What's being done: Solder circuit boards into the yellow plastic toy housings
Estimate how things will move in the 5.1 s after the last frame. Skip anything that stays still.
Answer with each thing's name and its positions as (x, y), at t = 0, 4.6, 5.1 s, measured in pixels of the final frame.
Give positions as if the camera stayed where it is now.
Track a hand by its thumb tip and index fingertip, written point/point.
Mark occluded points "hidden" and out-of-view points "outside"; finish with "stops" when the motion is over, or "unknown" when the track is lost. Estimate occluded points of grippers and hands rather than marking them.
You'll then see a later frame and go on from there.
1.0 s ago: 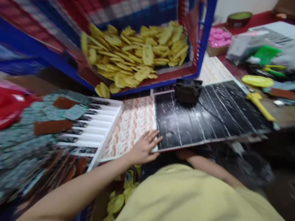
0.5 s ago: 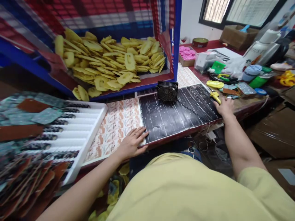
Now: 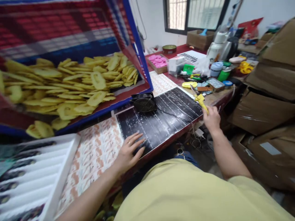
left hand: (143, 146)/(148, 140) (61, 120)/(46, 122) (93, 117)/(93, 108)

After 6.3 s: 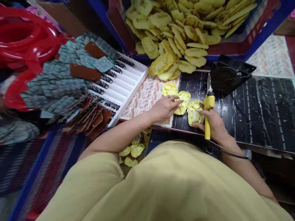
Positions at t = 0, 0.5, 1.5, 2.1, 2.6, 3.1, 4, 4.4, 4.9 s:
yellow soldering gun: (208, 109) (212, 110) (217, 118) (211, 116) (212, 115) (221, 109) (217, 107) (216, 106) (212, 109)
yellow plastic toy housing: (170, 90) (170, 93) (158, 91) (163, 94) (182, 90) (179, 88) stops
yellow plastic toy housing: (182, 103) (183, 103) (179, 106) (175, 107) (190, 105) (184, 102) stops
yellow plastic toy housing: (195, 114) (191, 121) (194, 122) (189, 121) stops
brown circuit board: hidden hidden hidden hidden hidden hidden (176, 101) (194, 112) (191, 113)
left hand: (173, 105)/(181, 100) (168, 99)/(167, 96) (181, 104)/(173, 96) (158, 95)/(166, 97) (187, 107)/(191, 95) (135, 65)/(139, 66) (163, 87)/(158, 89) (183, 100)/(177, 99) (197, 95)/(195, 97)
right hand: (192, 123)/(197, 114) (201, 120)/(199, 115) (203, 129)/(205, 122) (198, 128)/(199, 119) (200, 126)/(200, 114) (205, 119)/(210, 104) unknown

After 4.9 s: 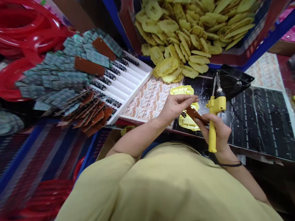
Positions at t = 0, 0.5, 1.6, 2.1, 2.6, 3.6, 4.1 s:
yellow soldering gun: (215, 113) (212, 115) hidden (228, 152) (219, 150) (228, 148) (221, 149)
brown circuit board: (195, 115) (163, 123) hidden hidden hidden hidden hidden
left hand: (204, 98)/(199, 100) (186, 115)/(185, 115) (185, 120)/(186, 123) stops
right hand: (195, 120)/(199, 117) (198, 130)/(201, 118) unknown

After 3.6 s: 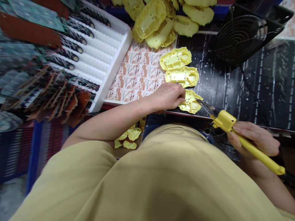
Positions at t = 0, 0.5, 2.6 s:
yellow soldering gun: (231, 127) (223, 129) hidden
right hand: (223, 129)/(229, 131) (215, 129)/(222, 134) unknown

